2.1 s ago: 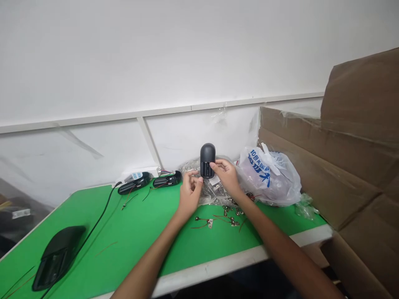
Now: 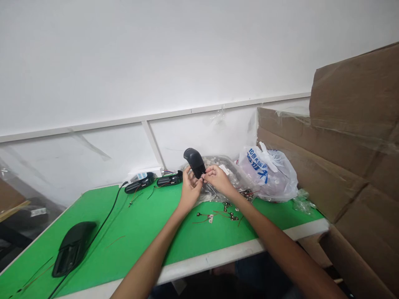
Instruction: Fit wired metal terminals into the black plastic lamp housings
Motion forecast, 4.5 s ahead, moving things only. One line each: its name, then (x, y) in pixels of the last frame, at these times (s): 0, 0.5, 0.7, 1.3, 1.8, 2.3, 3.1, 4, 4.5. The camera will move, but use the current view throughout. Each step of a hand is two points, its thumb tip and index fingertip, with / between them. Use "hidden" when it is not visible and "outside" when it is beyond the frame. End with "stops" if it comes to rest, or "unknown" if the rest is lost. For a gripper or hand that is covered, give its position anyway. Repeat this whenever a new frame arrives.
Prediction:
flat silver metal tool: (211, 189) (211, 189) (210, 188) (210, 183) (209, 179) hidden hidden hidden hidden
left hand: (203, 177)/(193, 166) (203, 176)/(192, 166) (201, 176)/(191, 167) (203, 178)/(193, 166) (204, 178)/(195, 167) (201, 176)/(192, 167) (199, 175)/(192, 167) (196, 175)/(190, 165) (197, 177)/(191, 165)
right hand: (200, 176)/(207, 172) (201, 175)/(206, 168) (204, 178)/(200, 164) (205, 179)/(199, 174) (204, 180)/(202, 176) (203, 177)/(199, 175) (203, 178)/(198, 176) (200, 183)/(197, 183) (199, 183)/(196, 180)

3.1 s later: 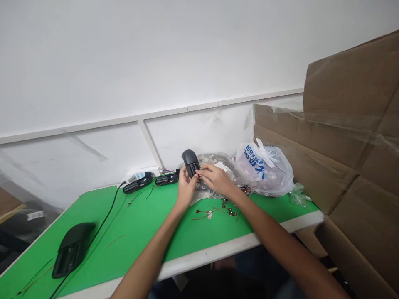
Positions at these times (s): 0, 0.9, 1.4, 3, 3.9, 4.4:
right hand: (201, 175)/(196, 174) (198, 181)/(195, 180) (197, 180)/(194, 177) (197, 178)/(193, 179) stops

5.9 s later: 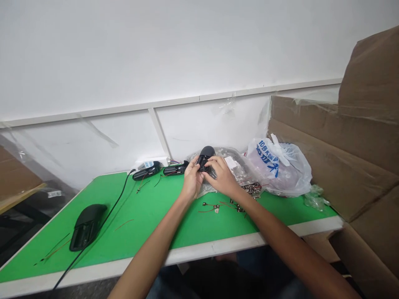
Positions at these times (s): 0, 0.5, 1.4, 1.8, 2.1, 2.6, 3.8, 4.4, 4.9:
left hand: (201, 164)/(199, 156) (203, 165)/(201, 156) (206, 166)/(204, 157) (206, 166)/(204, 157) (206, 167)/(204, 157) (206, 166)/(204, 157) (208, 167)/(205, 158) (207, 167)/(206, 157) (202, 166)/(204, 156)

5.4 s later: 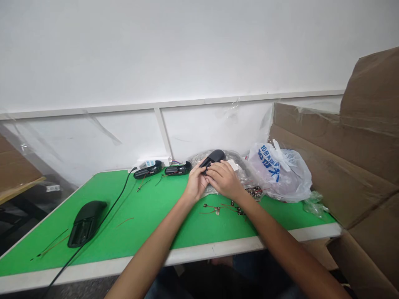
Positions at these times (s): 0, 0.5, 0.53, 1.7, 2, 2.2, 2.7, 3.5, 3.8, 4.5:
black plastic lamp housing: (213, 159) (213, 160) (213, 160) (213, 161) (207, 161) (206, 164) (210, 189) (208, 195) stops
flat silver metal tool: hidden hidden hidden hidden hidden hidden (219, 172) hidden hidden (216, 183)
left hand: (207, 168)/(207, 158) (208, 169)/(208, 159) (208, 169)/(208, 159) (206, 166)/(205, 159) (198, 160)/(199, 159) (192, 159)/(194, 160) (207, 168)/(211, 170) (210, 175)/(209, 177) stops
right hand: (208, 177)/(205, 174) (208, 177)/(204, 175) (208, 177)/(204, 175) (208, 177)/(204, 173) (213, 173)/(218, 158) (220, 170)/(226, 154) (214, 173)/(211, 167) (212, 179)/(207, 178) (214, 180)/(208, 181) (213, 181)/(208, 181)

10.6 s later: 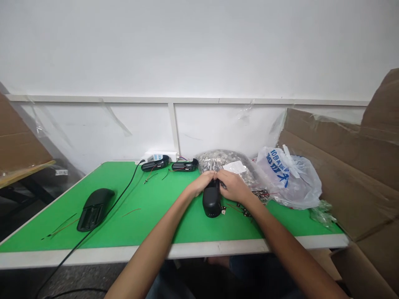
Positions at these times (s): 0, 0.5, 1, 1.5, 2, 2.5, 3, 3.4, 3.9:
black plastic lamp housing: (212, 198) (212, 198) (212, 198) (212, 198) (212, 197) (211, 164) (222, 159) (221, 163) (219, 163)
left hand: (217, 178)/(215, 179) (218, 177)/(216, 179) (219, 177)/(218, 179) (218, 177)/(217, 180) (219, 177)/(217, 179) (197, 159)/(200, 161) (212, 158)/(211, 158) (213, 156)/(217, 161) (222, 166)/(217, 162)
right hand: (220, 183)/(215, 183) (221, 184)/(215, 183) (220, 184)/(216, 184) (221, 184)/(215, 183) (220, 183)/(216, 183) (225, 171)/(222, 160) (236, 159)/(234, 154) (235, 159)/(229, 157) (228, 163)/(228, 157)

